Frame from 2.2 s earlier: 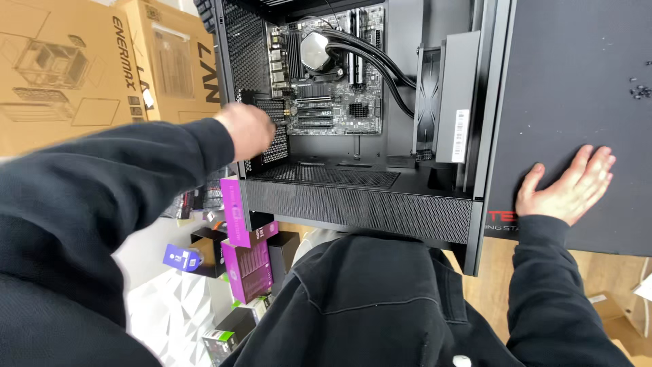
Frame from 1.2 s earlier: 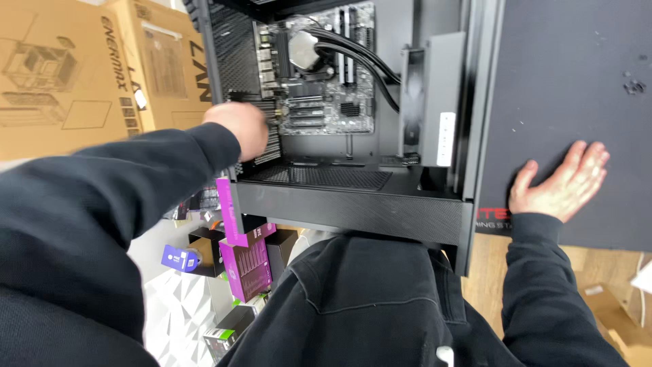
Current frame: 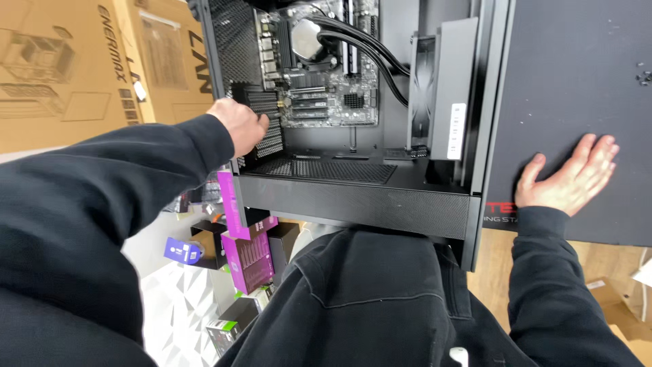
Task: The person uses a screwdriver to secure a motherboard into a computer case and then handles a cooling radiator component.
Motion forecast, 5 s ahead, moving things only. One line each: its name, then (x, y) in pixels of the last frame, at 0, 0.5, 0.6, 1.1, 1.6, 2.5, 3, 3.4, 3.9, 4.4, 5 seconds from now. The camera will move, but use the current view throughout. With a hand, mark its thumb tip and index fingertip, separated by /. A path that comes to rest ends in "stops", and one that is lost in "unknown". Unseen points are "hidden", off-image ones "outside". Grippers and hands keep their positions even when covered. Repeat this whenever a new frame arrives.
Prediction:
black screwdriver with orange ring: (259, 117) (261, 125) (262, 126) (260, 120) (220, 202) (213, 295) (212, 311) (216, 319) (223, 339) outside (211, 214)
small black screw: hidden hidden hidden hidden hidden (243, 289) (248, 282) (266, 288) (270, 332) outside hidden
left hand: (251, 128)/(260, 117) (260, 137)/(251, 132) (261, 135)/(252, 131) (260, 124)/(251, 112) (205, 230)/(205, 205) (205, 312)/(205, 291) (204, 327)/(205, 302) (207, 335)/(211, 311) (213, 350)/(218, 329) outside/(209, 357) (194, 237)/(205, 212)
right hand: (543, 156)/(593, 136) (559, 154)/(594, 137) (607, 132)/(627, 125) outside/(650, 89) (581, 326)/(556, 322) (245, 290)/(239, 286) (253, 293)/(253, 279) (267, 294)/(266, 283) (271, 337)/(266, 325) outside (500, 276)/(488, 254)

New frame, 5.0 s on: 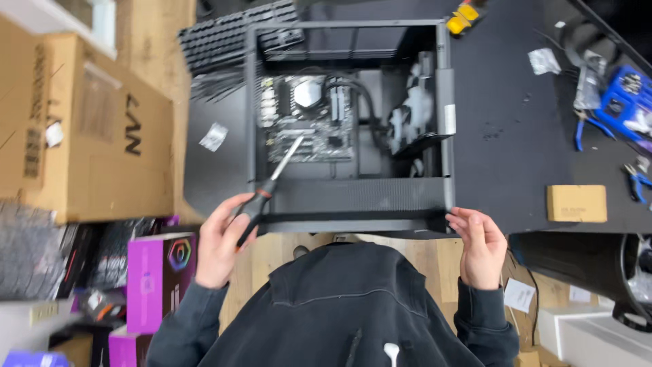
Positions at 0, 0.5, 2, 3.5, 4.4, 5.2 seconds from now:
black screwdriver with orange ring: (264, 194) (286, 175) (386, 303) outside (397, 273) (260, 108)
small black screw: hidden hidden hidden (427, 346) (499, 222) hidden
left hand: (245, 216)/(253, 196) (271, 195)/(273, 179) (385, 306)/(381, 299) outside (377, 289)/(381, 266) (256, 113)/(257, 104)
right hand: (475, 215)/(463, 209) (506, 233)/(488, 231) outside (427, 350)/(419, 338) (502, 222)/(495, 221) (446, 164)/(460, 152)

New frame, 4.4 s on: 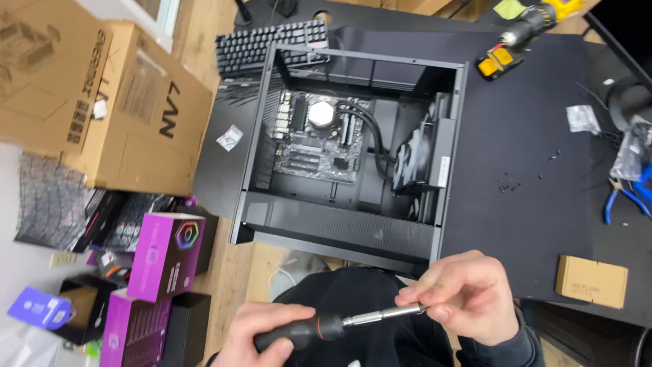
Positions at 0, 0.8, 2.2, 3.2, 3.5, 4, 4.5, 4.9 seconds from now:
black screwdriver with orange ring: (322, 327) (249, 124) (276, 134) (275, 132) (275, 132) hidden hidden hidden
left hand: (290, 341)/(313, 314) (243, 129)/(247, 120) (268, 138)/(268, 130) (269, 135)/(269, 126) (270, 137)/(269, 127) (277, 134)/(262, 128) (274, 133)/(264, 135) (271, 143)/(269, 133)
right hand: (427, 308)/(424, 304) (434, 213)/(454, 203) (431, 214)/(442, 206) stops

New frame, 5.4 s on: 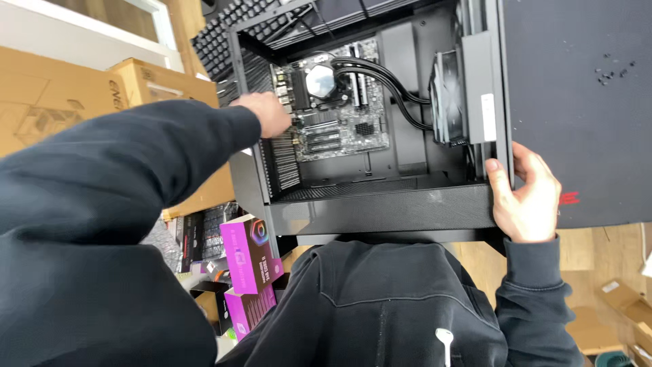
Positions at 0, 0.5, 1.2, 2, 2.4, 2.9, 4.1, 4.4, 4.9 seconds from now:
black screwdriver with orange ring: hidden hidden hidden hidden hidden (286, 180) (295, 297) (275, 300) (246, 317)
small black screw: hidden hidden hidden hidden hidden hidden (378, 263) (353, 279) (328, 304)
left hand: (279, 116)/(267, 114) (278, 139)/(265, 134) (278, 121)/(266, 128) (274, 133)/(267, 139) (280, 131)/(272, 124) (275, 203)/(265, 184) (280, 314)/(280, 288) (259, 317)/(263, 289) (233, 328)/(230, 308)
right hand: (493, 163)/(506, 146) (493, 160)/(507, 144) (490, 162)/(505, 146) (489, 159)/(506, 146) (593, 145)/(600, 135) (593, 84)/(602, 81) (377, 266)/(385, 267) (351, 283)/(358, 278) (325, 306)/(334, 304)

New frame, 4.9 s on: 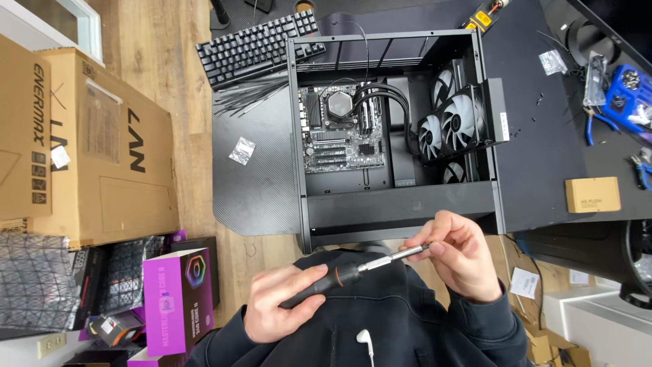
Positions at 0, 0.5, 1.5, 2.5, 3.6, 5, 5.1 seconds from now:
black screwdriver with orange ring: (340, 276) (337, 267) (282, 207) (331, 181) (330, 185) (321, 185) (306, 155)
thin black pump cable: (367, 55) (367, 55) (364, 42) (381, 81) (380, 86) (382, 87) (392, 89)
small black screw: (430, 245) (420, 227) (305, 135) (375, 126) (375, 124) (368, 137) (345, 110)
left hand: (322, 292)/(322, 269) (316, 267)/(332, 264) (266, 226)/(277, 210) (319, 194)/(321, 180) (319, 198)/(320, 187) (305, 193)/(314, 190) (293, 171)/(293, 161)
right hand: (430, 245)/(433, 245) (417, 228)/(425, 227) (352, 65)/(353, 71) (378, 121)/(361, 117) (376, 127)/(372, 126) (377, 138)/(372, 127) (392, 113)/(393, 126)

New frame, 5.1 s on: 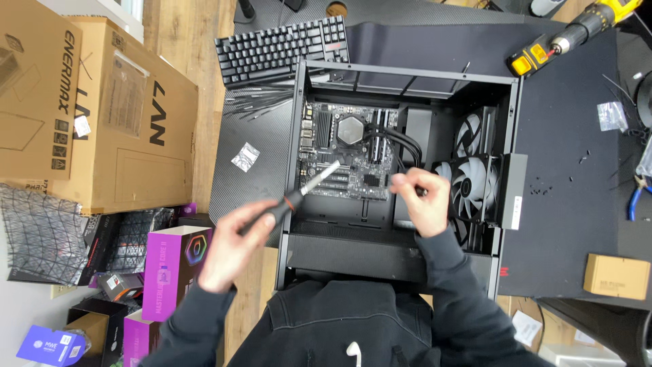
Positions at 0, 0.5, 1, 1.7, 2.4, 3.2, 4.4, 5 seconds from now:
black screwdriver with orange ring: (289, 203) (316, 86) hidden hidden hidden hidden hidden hidden
left hand: (271, 220)/(275, 205) (312, 94)/(307, 81) (319, 89)/(310, 86) (333, 89)/(316, 81) (325, 100)/(319, 101) (306, 116)/(305, 110) (325, 93)/(313, 95) (330, 98)/(318, 98)
right hand: (390, 174)/(389, 188) (362, 195)/(380, 216) (365, 193)/(382, 212) (363, 193)/(381, 212) stops

